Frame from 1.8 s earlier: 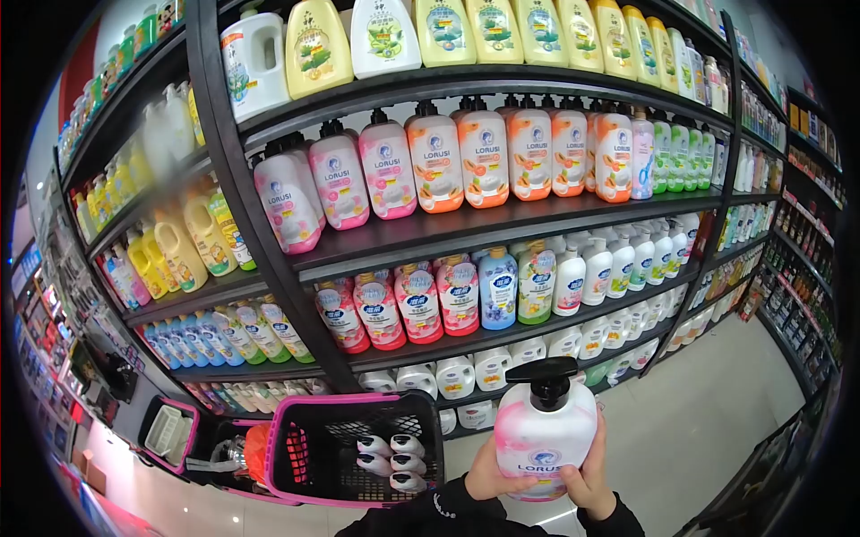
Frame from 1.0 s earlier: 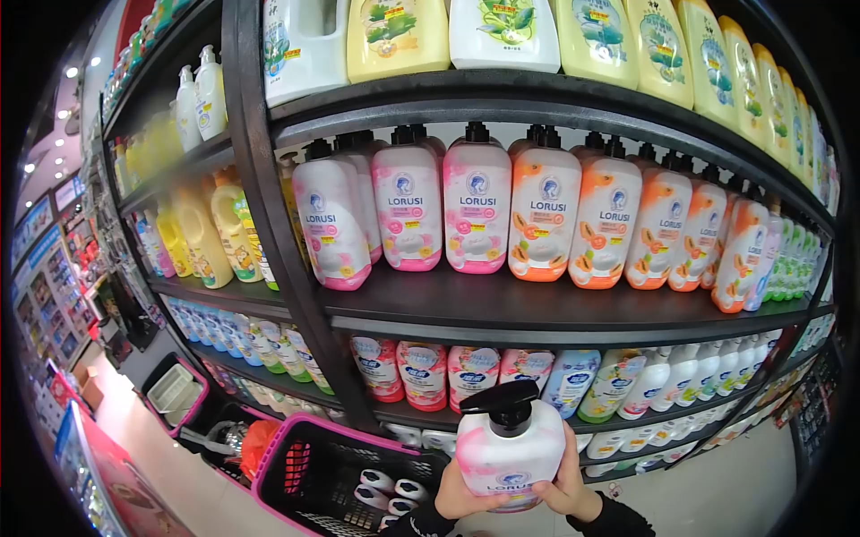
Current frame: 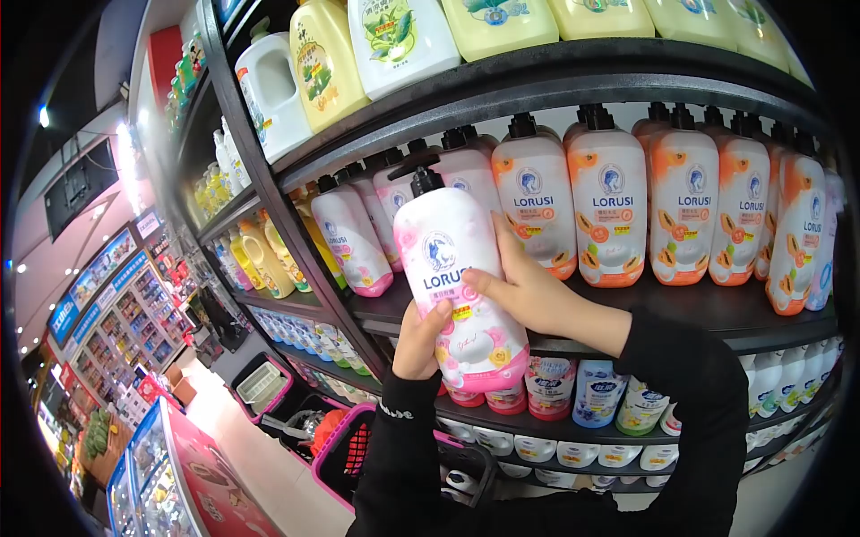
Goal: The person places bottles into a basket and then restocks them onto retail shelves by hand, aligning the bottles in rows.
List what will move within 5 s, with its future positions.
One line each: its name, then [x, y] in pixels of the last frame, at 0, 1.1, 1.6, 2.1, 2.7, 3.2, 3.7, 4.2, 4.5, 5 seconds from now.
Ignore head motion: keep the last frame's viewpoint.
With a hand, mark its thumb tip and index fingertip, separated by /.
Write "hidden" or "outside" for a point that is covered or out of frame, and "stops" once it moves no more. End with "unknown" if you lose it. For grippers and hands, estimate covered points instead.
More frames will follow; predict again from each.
pink and white LORUSI pump bottle: [457, 282] [449, 234] [421, 231] [402, 227] [401, 226] [404, 237] stops
left hand: [446, 302]/[455, 282] [439, 258]/[442, 233] [422, 272]/[385, 240] [410, 267]/[370, 241] [405, 272]/[368, 248] [405, 412]/[409, 394] outside/[483, 523] outside outside outside
right hand: [466, 278]/[489, 213] [474, 275]/[483, 229] [442, 273]/[451, 243] [418, 269]/[438, 243] [416, 269]/[431, 239] [432, 373]/[418, 345] outside/[511, 531] outside outside outside

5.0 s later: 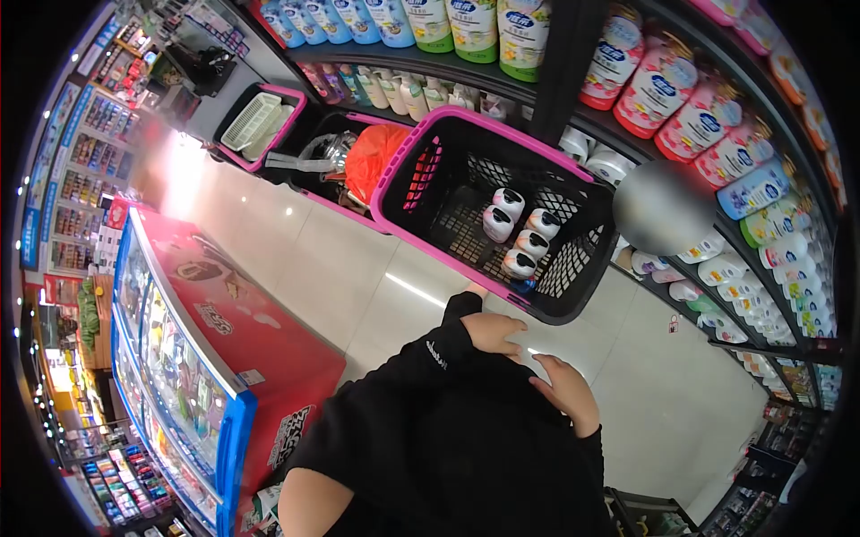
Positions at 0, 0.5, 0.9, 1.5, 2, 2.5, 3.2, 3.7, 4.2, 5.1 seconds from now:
pink and white LORUSI pump bottle: [497, 223] [497, 223] [497, 223] [496, 223] [494, 227] [496, 228] [483, 207] [480, 201] [595, 176] [812, 309]
left hand: [519, 351]/[525, 329] [484, 208]/[486, 203] [478, 212]/[475, 214] [493, 211]/[493, 222] [489, 219]/[495, 225] [492, 220]/[496, 224] [482, 198]/[489, 192] [478, 174]/[499, 197] [548, 235]/[571, 165] [789, 362]/[796, 298]
right hand: [535, 381]/[536, 356] [500, 267]/[502, 252] [506, 255]/[515, 243] [499, 232]/[511, 215] [496, 237]/[508, 217] [497, 234]/[508, 219] [491, 238]/[499, 204] [479, 221]/[484, 172] [607, 198]/[639, 133] [803, 381]/[824, 316]

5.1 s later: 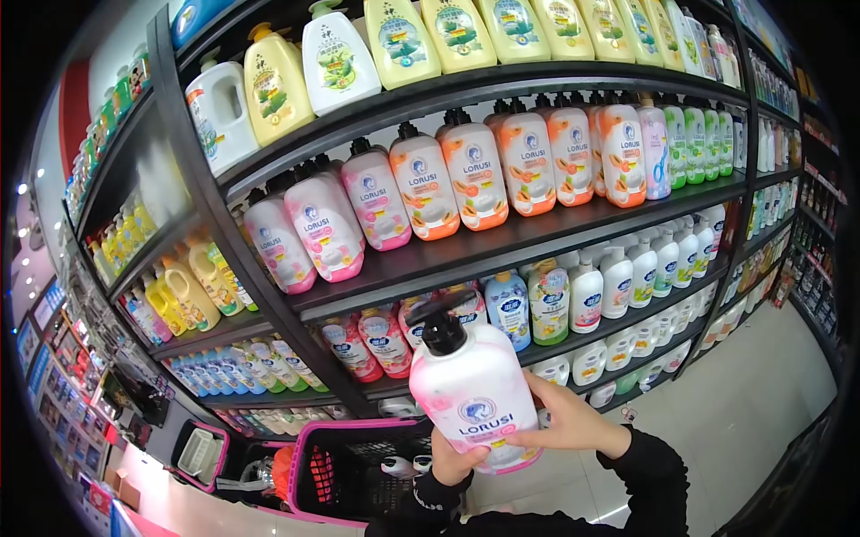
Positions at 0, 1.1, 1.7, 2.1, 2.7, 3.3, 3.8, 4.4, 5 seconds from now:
pink and white LORUSI pump bottle: [474, 396] [396, 231] [388, 212] [389, 212] [392, 206] [378, 206] [376, 207] stops
left hand: [486, 448]/[474, 401] [393, 250]/[393, 237] [386, 231]/[382, 217] [387, 230]/[382, 215] [393, 255]/[359, 227] [398, 267]/[371, 235] [398, 268]/[370, 237] [481, 439]/[480, 413] [491, 507]/[485, 497]
right hand: [510, 443]/[504, 376] [411, 238]/[409, 219] [402, 220]/[398, 198] [401, 220]/[399, 200] [415, 243]/[416, 207] [400, 242]/[406, 216] [401, 242]/[405, 212] [526, 423]/[511, 409] [537, 511]/[538, 494]

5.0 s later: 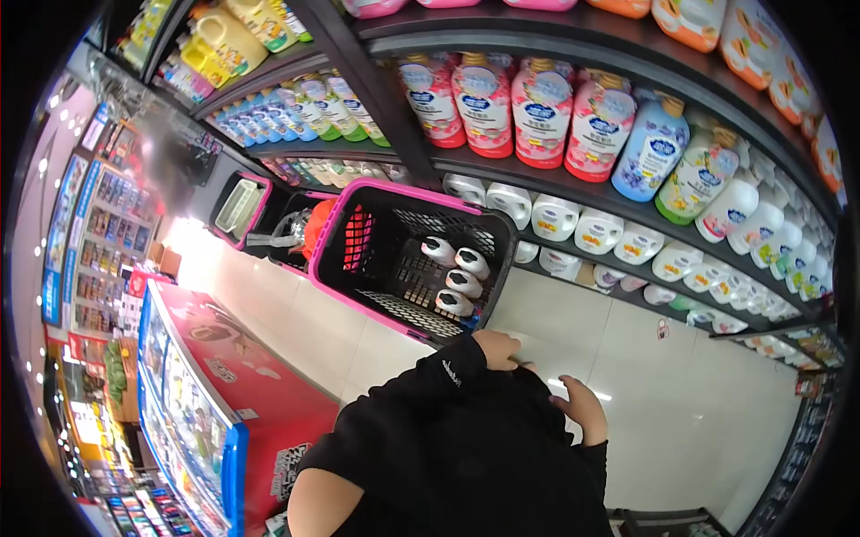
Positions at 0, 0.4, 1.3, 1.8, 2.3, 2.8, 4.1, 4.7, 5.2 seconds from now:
pink and white LORUSI pump bottle: [438, 251] [438, 251] [438, 251] [437, 252] [442, 257] [419, 260] [422, 255] [704, 211] [747, 96]
left hand: [513, 367]/[513, 349] [449, 334]/[448, 324] [402, 254]/[407, 257] [427, 244]/[432, 255] [441, 248]/[448, 253] [415, 258]/[424, 259] [427, 318]/[417, 245] [669, 344]/[654, 198] [733, 182]/[690, 84]
right hand: [550, 399]/[562, 378] [514, 388]/[520, 368] [447, 270]/[454, 255] [451, 260]/[447, 241] [451, 261]/[445, 242] [433, 265]/[421, 245] [394, 299]/[433, 196] [738, 357]/[780, 188] [802, 157]/[782, 84]

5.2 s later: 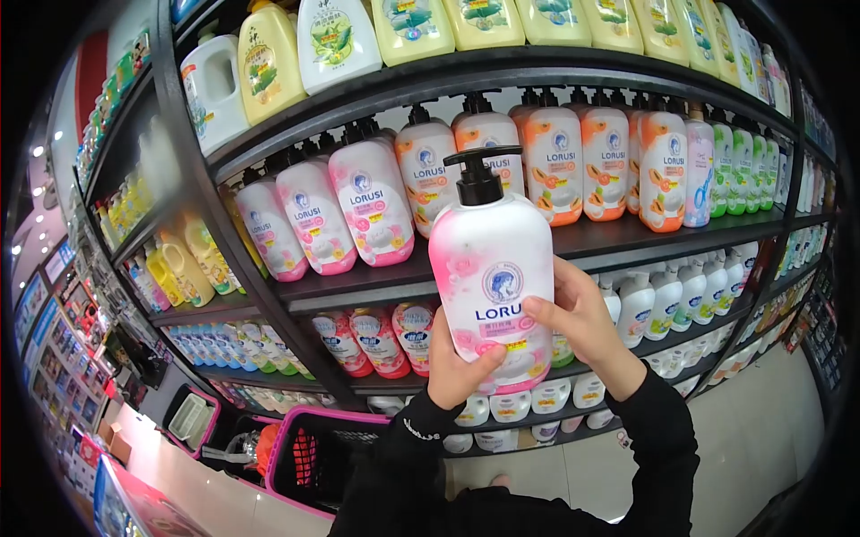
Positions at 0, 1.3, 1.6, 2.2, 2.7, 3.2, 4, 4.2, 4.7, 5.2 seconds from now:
pink and white LORUSI pump bottle: [493, 289] [448, 192] [449, 188] [447, 187] [435, 187] [433, 187] [437, 193] stops
left hand: [502, 349]/[466, 299] [454, 222]/[433, 202] [454, 215]/[436, 193] [463, 266]/[432, 223] [460, 268]/[430, 221] [461, 267]/[428, 222] [493, 434]/[500, 398] [488, 467]/[491, 442] [452, 520]/[448, 509] [372, 505]/[372, 495]
right hand: [525, 308]/[519, 254] [468, 179]/[461, 168] [464, 176]/[460, 165] [478, 231]/[480, 209] [468, 232]/[470, 208] [464, 232]/[469, 213] [535, 430]/[529, 411] [536, 483]/[534, 468] [483, 529]/[482, 513] [400, 524]/[397, 512]

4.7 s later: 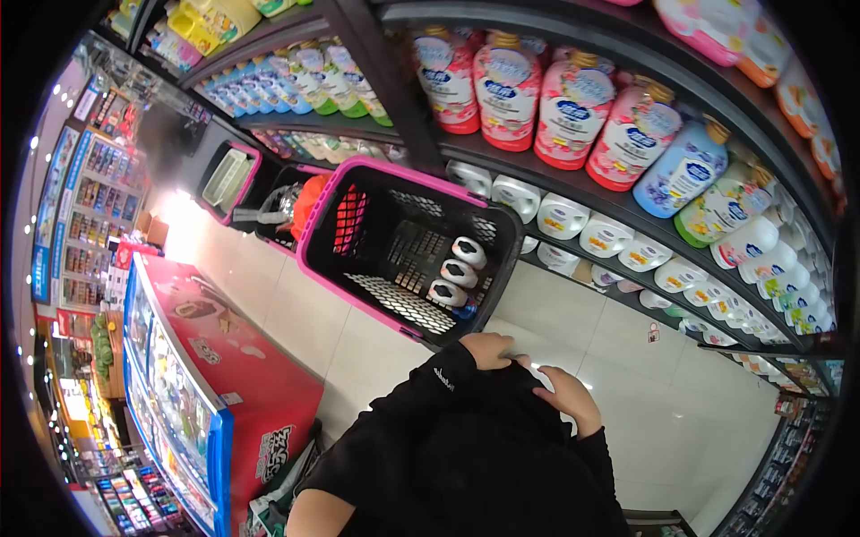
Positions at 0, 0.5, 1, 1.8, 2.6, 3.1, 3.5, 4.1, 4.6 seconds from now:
orange and white LORUSI pump bottle: [447, 293] [447, 293] [441, 287] [463, 312] [426, 295] [376, 279] [373, 251] [470, 253] [756, 314]
left hand: [507, 364]/[506, 345] [420, 309]/[422, 292] [425, 272]/[428, 267] [449, 279]/[454, 285] [417, 277]/[420, 270] [358, 244]/[378, 254] [342, 302]/[356, 233] [444, 360]/[455, 238] [729, 437]/[768, 313]
right hand: [536, 392]/[541, 369] [447, 348]/[449, 329] [442, 315]/[447, 306] [463, 291]/[461, 297] [424, 294]/[423, 262] [364, 289]/[355, 252] [323, 271]/[351, 207] [431, 361]/[532, 202] [758, 446]/[818, 343]

